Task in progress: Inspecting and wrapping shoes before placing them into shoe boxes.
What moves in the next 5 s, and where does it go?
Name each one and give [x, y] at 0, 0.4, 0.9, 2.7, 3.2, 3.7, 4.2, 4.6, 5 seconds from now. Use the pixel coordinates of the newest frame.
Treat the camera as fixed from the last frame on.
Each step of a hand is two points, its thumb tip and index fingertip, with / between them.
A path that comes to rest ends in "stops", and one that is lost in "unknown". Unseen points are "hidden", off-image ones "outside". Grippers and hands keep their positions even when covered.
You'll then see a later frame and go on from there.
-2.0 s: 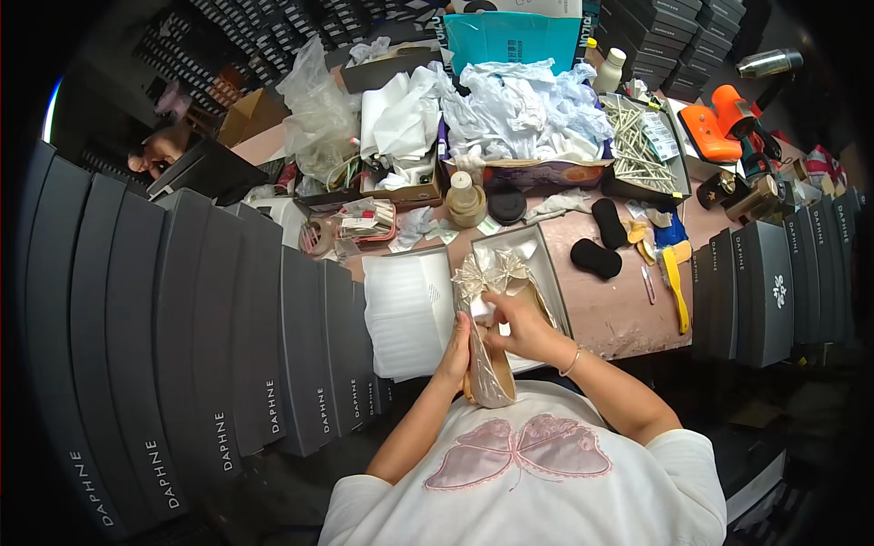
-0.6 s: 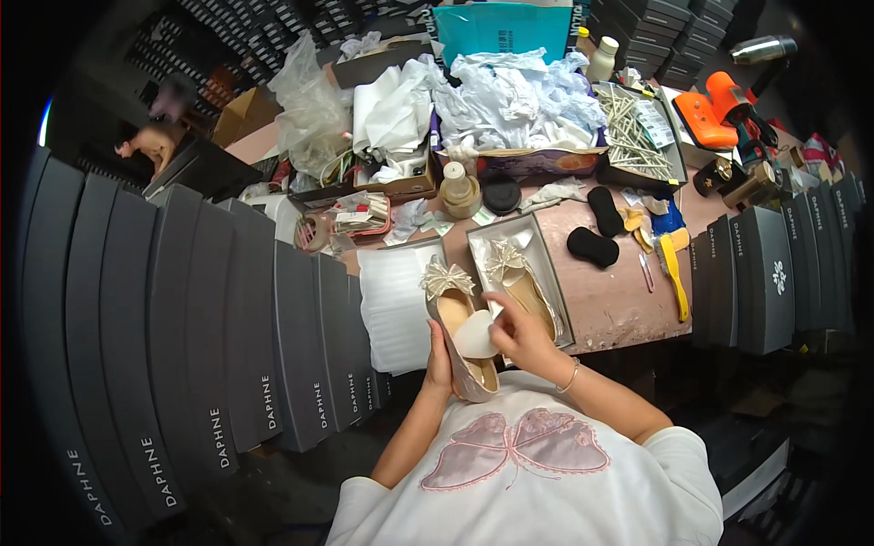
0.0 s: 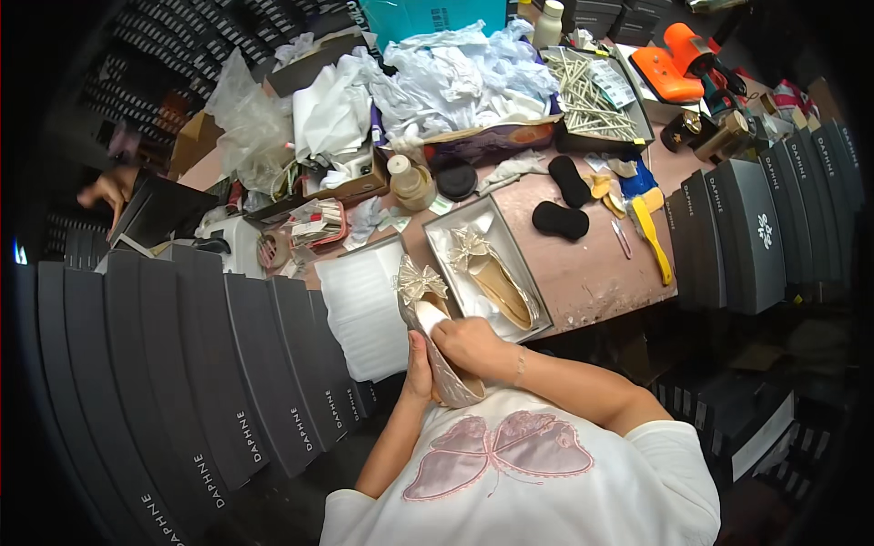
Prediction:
champagne satin shoe with bow: [437, 337] [428, 341] [448, 333] [387, 310] [399, 308] [439, 320] [468, 311] [472, 314] [481, 303]
champagne satin shoe with bow: [492, 277] [492, 277] [492, 277] [471, 322] [432, 326] [432, 326] hidden hidden hidden
white toe insert: [430, 315] [415, 311] [437, 300] hidden hidden [428, 306] [462, 280] [464, 285] [472, 268]
left hand: [404, 332]/[442, 319] [403, 329]/[437, 320] [421, 317]/[455, 308] [482, 312]/[488, 296] [398, 323]/[389, 316] [443, 330]/[441, 307] [470, 336]/[453, 303] [474, 335]/[453, 303] [488, 332]/[462, 297]
right hand: [444, 341]/[446, 337] [485, 322]/[495, 306] [465, 331]/[449, 310] [474, 278]/[481, 233] [483, 234]/[477, 222] [440, 313]/[424, 289] [462, 299]/[472, 240] [476, 297]/[480, 280] [471, 272]/[485, 222]

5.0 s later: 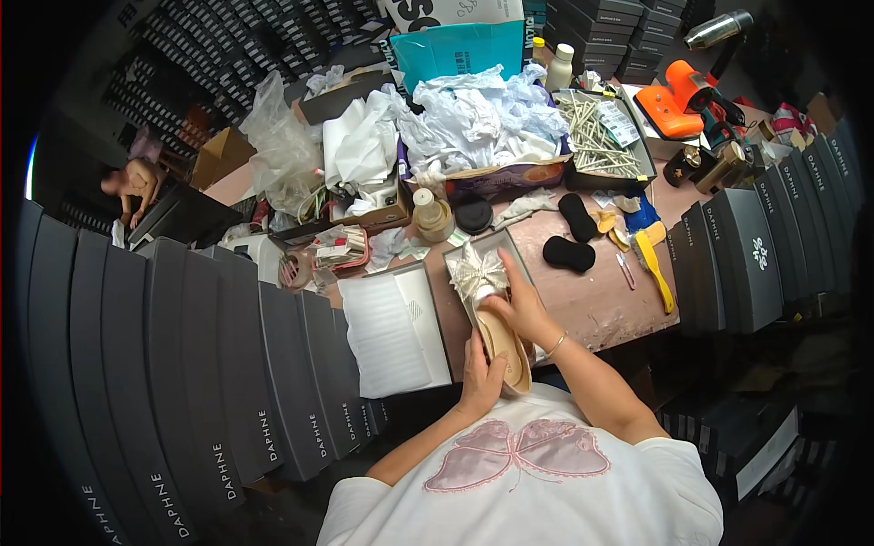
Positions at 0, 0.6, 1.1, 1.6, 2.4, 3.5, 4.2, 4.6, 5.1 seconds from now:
champagne satin shoe with bow: [494, 322] [450, 342] [499, 336] [484, 334] [561, 341] [497, 337] [418, 347] [405, 325] [416, 327]
champagne satin shoe with bow: hidden [521, 313] [559, 321] [540, 327] [491, 276] stops
small beige cleaning eraser: hidden hidden hidden [611, 221] [625, 212] [495, 296] [431, 198] [412, 195] [458, 180]
left hand: [499, 354]/[476, 321] [440, 350]/[439, 342] [492, 338]/[515, 347] [475, 340]/[495, 350] [507, 310]/[525, 303] [465, 296]/[494, 284] [406, 313]/[445, 298] [414, 306]/[445, 286] [421, 308]/[455, 292]
right hand: [485, 297]/[499, 252] [528, 325]/[517, 321] [554, 336]/[532, 374] [532, 336]/[510, 365] [588, 255]/[588, 241] [494, 322]/[492, 310] [444, 206]/[431, 188] [442, 211]/[414, 193] [466, 185]/[464, 164]

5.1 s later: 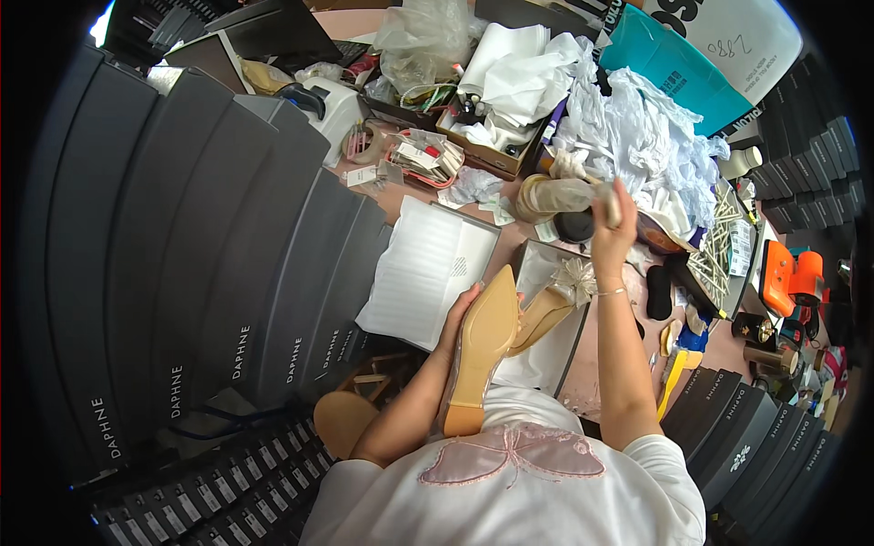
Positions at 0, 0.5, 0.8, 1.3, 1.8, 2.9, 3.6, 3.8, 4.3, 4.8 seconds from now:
champagne satin shoe with bow: [482, 348] [484, 347] [487, 348] [489, 361] [490, 356] [472, 357] [461, 296] stops
champagne satin shoe with bow: [550, 306] [550, 306] [550, 306] [550, 306] [550, 306] [550, 306] [560, 292] [542, 294] [531, 378] [536, 372]
small beige cleaning eraser: [610, 207] [477, 378] [485, 385] [480, 388] hidden hidden [565, 391] [604, 382] [565, 299] hidden
left hand: [475, 285]/[515, 291] [476, 285]/[518, 293] [484, 284]/[526, 292] [499, 308]/[534, 316] [495, 304]/[527, 311] [480, 296]/[519, 303] [558, 314]/[555, 259] [552, 296]/[549, 253] [509, 333]/[548, 351] [508, 319]/[551, 355]
right hand: [600, 202]/[613, 183] [498, 381]/[483, 368] [496, 394]/[483, 382] [498, 370]/[504, 366] [490, 352]/[486, 340] [491, 343]/[490, 337] [577, 377]/[575, 375] [610, 379]/[606, 373] [539, 356]/[556, 355] [540, 328]/[552, 325]

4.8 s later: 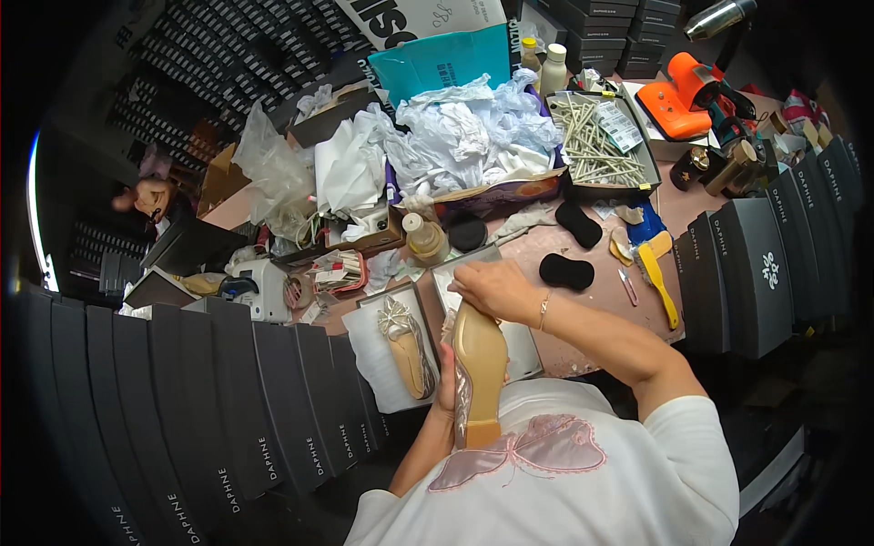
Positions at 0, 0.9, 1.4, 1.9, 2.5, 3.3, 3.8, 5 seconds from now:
champagne satin shoe with bow: [407, 349] [407, 349] [407, 349] [407, 349] [407, 356] [487, 324] [478, 336] [576, 318]
champagne satin shoe with bow: [478, 366] [501, 376] [535, 374] [530, 325] [475, 327] [545, 313] [524, 320] [559, 317]
translucent white shoe bag: hidden hidden hidden hidden [496, 305] hidden hidden [482, 330]
left hand: [435, 344]/[492, 346] [454, 348]/[508, 337] [493, 340]/[545, 333] [485, 309]/[515, 291] [404, 373]/[405, 363] [488, 354]/[478, 339] [484, 377]/[465, 352] [484, 300]/[474, 281]
right hand: [456, 333]/[467, 325] [513, 383]/[525, 372] [534, 344]/[538, 335] [561, 339]/[548, 329] [495, 353]/[495, 339] [561, 332]/[567, 300] [540, 347]/[549, 309] [577, 375]/[580, 347]

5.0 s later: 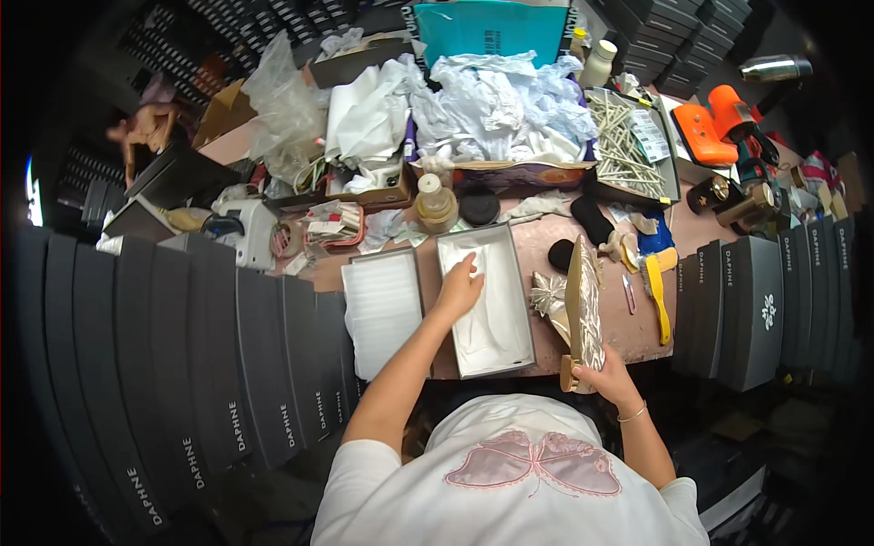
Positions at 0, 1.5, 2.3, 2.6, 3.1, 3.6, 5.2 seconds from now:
champagne satin shoe with bow: [583, 314] [508, 346] [523, 337] [535, 311] [537, 321] [459, 310] [616, 324]
translucent white shoe bag: [478, 307] [396, 291] [463, 299] [526, 291] [535, 310] [467, 300] [618, 331]
translucent white shoe bag: hidden [487, 352] hidden hidden hidden hidden [456, 338]
left hand: [483, 276]/[475, 254] [418, 315]/[436, 278] [468, 360]/[500, 327] [532, 396]/[562, 380] [526, 415]/[528, 377] [472, 363]/[433, 324] [426, 312]/[425, 305]
right hand: [570, 371]/[575, 343] [535, 403]/[524, 373] [559, 332]/[523, 346] [506, 333]/[490, 310] [509, 348]/[509, 313] [515, 358]/[523, 311] [544, 339]/[558, 312]

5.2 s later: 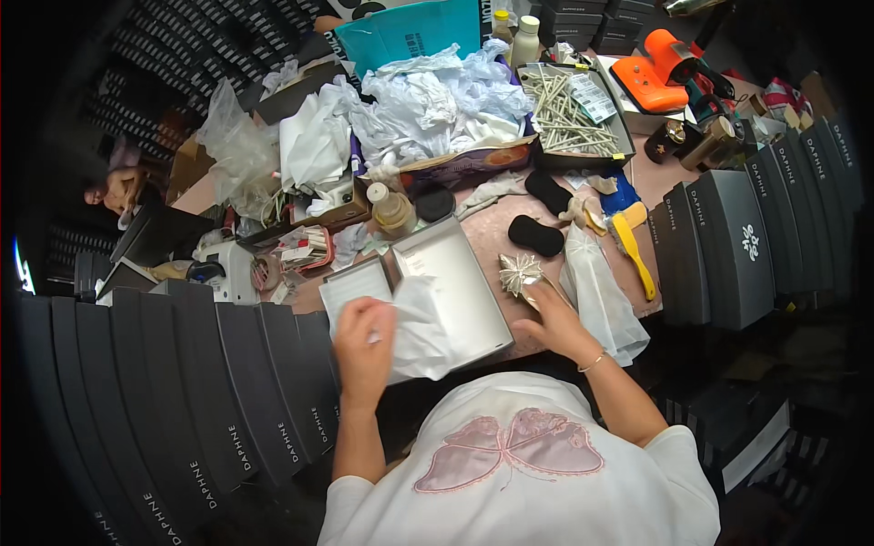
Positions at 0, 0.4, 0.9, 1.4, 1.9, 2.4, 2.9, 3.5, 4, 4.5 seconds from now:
champagne satin shoe with bow: [533, 291] [546, 288] [449, 348] [430, 348] [442, 366] [422, 337] [539, 283] [624, 255] stops
translucent white shoe bag: [415, 332] [416, 301] [325, 304] [343, 318] [366, 305] [384, 296] [538, 283] [625, 255] stops
white foam sheet: [350, 292] [350, 292] [350, 292] [350, 292] [350, 292] [350, 292] [350, 292] [373, 332] [358, 354] [367, 349]
left hand: [387, 312]/[385, 306] [405, 291]/[398, 285] [369, 322]/[364, 319] [365, 314]/[361, 310] [385, 308]/[382, 299] [406, 353]/[403, 345] [535, 387]/[541, 377] [364, 354]/[347, 349] [405, 359]/[381, 334] [424, 354]/[411, 337]
right hand: [520, 319]/[528, 289] [558, 339]/[551, 305] [491, 349]/[468, 344] [490, 321]/[455, 346] [491, 370]/[478, 362] [455, 335]/[437, 328] [550, 303]/[535, 289] [514, 303]/[511, 289] [424, 308]/[416, 321] [435, 325]/[427, 345]

